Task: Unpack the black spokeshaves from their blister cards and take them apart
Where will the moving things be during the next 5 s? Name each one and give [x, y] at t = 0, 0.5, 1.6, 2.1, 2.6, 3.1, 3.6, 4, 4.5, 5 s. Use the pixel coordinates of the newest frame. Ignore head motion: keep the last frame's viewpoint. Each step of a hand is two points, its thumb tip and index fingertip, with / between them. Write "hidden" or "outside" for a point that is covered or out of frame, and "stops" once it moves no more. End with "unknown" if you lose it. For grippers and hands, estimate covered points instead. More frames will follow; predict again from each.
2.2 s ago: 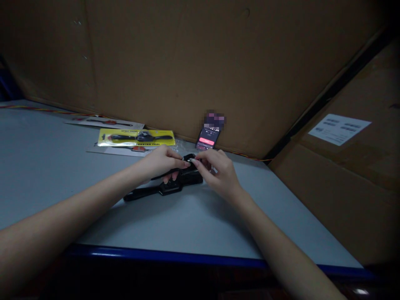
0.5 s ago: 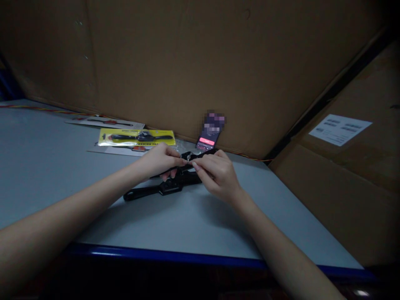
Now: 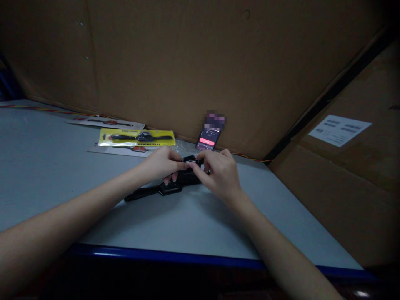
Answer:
black spokeshave with silver screw: [189, 163] [189, 162] [188, 162] [189, 161] [191, 162] [191, 166] [190, 170] [191, 172] [192, 170] [192, 168]
left hand: [191, 167]/[181, 176] [190, 166]/[181, 175] [190, 165]/[181, 173] [190, 164]/[180, 172] [192, 165]/[183, 173] [193, 172]/[185, 179] [191, 175]/[182, 181] [193, 177]/[184, 184] [191, 176]/[183, 183] [191, 173]/[184, 179]
right hand: [193, 164]/[196, 164] [195, 165]/[195, 169] [194, 167]/[193, 169] [199, 162]/[195, 163] [191, 179]/[193, 148] [193, 178]/[192, 159] [195, 173]/[191, 166] [195, 172]/[196, 169] [194, 168]/[200, 172] [196, 163]/[203, 170]

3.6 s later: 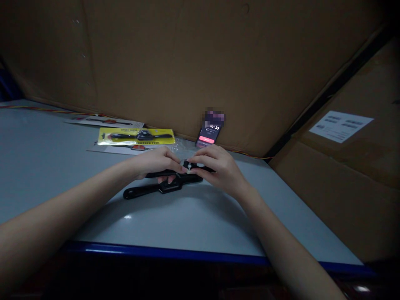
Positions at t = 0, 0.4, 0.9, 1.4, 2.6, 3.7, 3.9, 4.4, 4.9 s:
black spokeshave with silver screw: [188, 167] [189, 169] [190, 167] [190, 165] [191, 171] [186, 174] [186, 175] [185, 169] [182, 176]
left hand: [189, 172]/[180, 178] [191, 174]/[182, 181] [189, 173]/[181, 180] [189, 170]/[181, 176] [187, 178]/[181, 182] [183, 176]/[170, 181] [184, 176]/[168, 181] [185, 172]/[175, 177] [182, 186]/[173, 190]
right hand: [193, 170]/[189, 163] [193, 169]/[194, 167] [192, 165]/[199, 169] [194, 160]/[201, 167] [185, 187]/[188, 167] [196, 178]/[197, 179] [197, 179]/[197, 182] [194, 173]/[191, 159] [186, 182]/[187, 180]

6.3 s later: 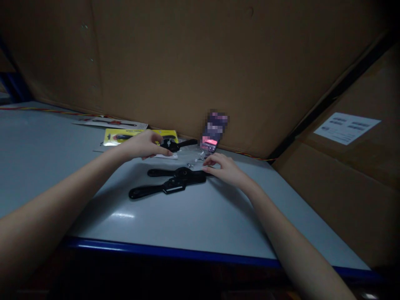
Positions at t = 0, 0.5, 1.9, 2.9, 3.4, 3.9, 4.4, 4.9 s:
black spokeshave with silver screw: [169, 145] [167, 144] [182, 149] [184, 171] [177, 177] [172, 150] [203, 140] [205, 148]
clear plastic blister: [188, 154] [188, 150] [179, 151] [191, 193] [163, 199] [169, 155] [214, 127] [218, 144]
left hand: [174, 156]/[162, 153] [171, 144]/[161, 149] [173, 150]/[184, 147] [199, 160]/[200, 163] [192, 166]/[194, 170] [184, 148]/[183, 141] [206, 150]/[216, 121] [214, 164]/[220, 143]
right hand: [204, 168]/[205, 166] [199, 158]/[198, 143] [205, 157]/[202, 140] [198, 157]/[193, 136] [193, 160]/[181, 147] [198, 152]/[201, 136] [213, 140]/[192, 149] [225, 143]/[207, 144]

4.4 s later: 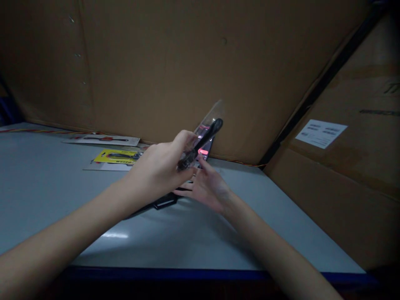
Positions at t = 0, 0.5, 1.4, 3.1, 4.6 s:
black spokeshave with silver screw: [188, 158] [193, 163] [181, 167] [192, 158] [176, 173]
clear plastic blister: [194, 150] [202, 161] [176, 172] [192, 159] [178, 175]
yellow backing card with white reverse: [103, 140] [103, 140] [103, 140] [72, 139] [118, 182]
left hand: [192, 168]/[199, 141] [202, 178]/[207, 158] [169, 172]/[157, 174] [128, 123]/[124, 132] [160, 170]/[153, 161]
right hand: [200, 155]/[181, 165] [213, 157]/[194, 160] [217, 152]/[196, 160] [215, 162]/[213, 156] [194, 173]/[191, 168]

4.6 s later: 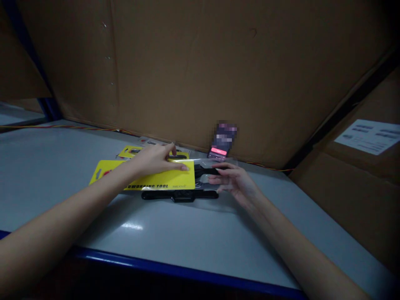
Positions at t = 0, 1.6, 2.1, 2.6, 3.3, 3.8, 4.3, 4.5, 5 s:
black spokeshave with silver screw: [198, 171] hidden hidden hidden hidden [160, 144] [157, 144] [161, 142] [156, 144]
clear plastic blister: [200, 172] [187, 161] [194, 163] hidden hidden [160, 144] [158, 143] [161, 142] [157, 142]
yellow backing card with white reverse: [144, 176] [187, 158] [194, 161] [186, 152] [173, 139] [157, 146] [156, 147] [160, 145] [155, 146]
left hand: [183, 167]/[175, 157] [164, 152]/[163, 147] [166, 153]/[162, 150] [166, 140]/[169, 146] [150, 136]/[152, 129] [130, 145]/[136, 143] [133, 145]/[138, 138] [154, 140]/[160, 138] [197, 188]/[188, 180]
right hand: [218, 172]/[213, 166] [216, 169]/[217, 163] [223, 163]/[220, 161] unknown

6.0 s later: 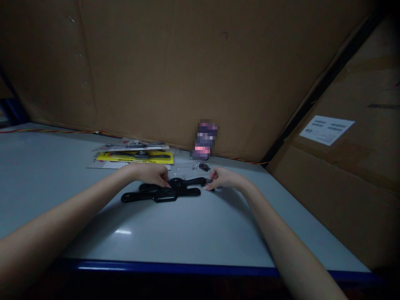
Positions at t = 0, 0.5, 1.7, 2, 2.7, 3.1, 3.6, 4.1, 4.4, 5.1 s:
black spokeshave: [173, 184] [175, 181] [176, 184] [176, 184] [169, 165] [172, 167] [178, 179] [179, 182] [181, 183] [171, 163]
flat steel spokeshave blade: [210, 184] [213, 181] [181, 179] [181, 178] [169, 161] [173, 163] hidden hidden hidden hidden
small black spokeshave cap plate: hidden hidden hidden hidden [182, 186] [182, 185] [182, 175] [183, 176] [183, 177] [171, 160]
left hand: [169, 188]/[165, 188] [171, 178]/[172, 180] [180, 189]/[177, 190] [179, 182]/[176, 182] [169, 164]/[163, 166] [172, 167]/[167, 169] [177, 178]/[176, 179] [175, 177]/[178, 180] [181, 181]/[177, 184] [170, 162]/[167, 164]
right hand: [205, 190]/[210, 182] [210, 183]/[216, 183] [183, 182]/[177, 175] [183, 179]/[180, 169] [179, 189]/[180, 183] [182, 185]/[185, 184] [183, 171]/[187, 172] [182, 177]/[181, 170] [181, 178]/[181, 173] [184, 186]/[181, 181]

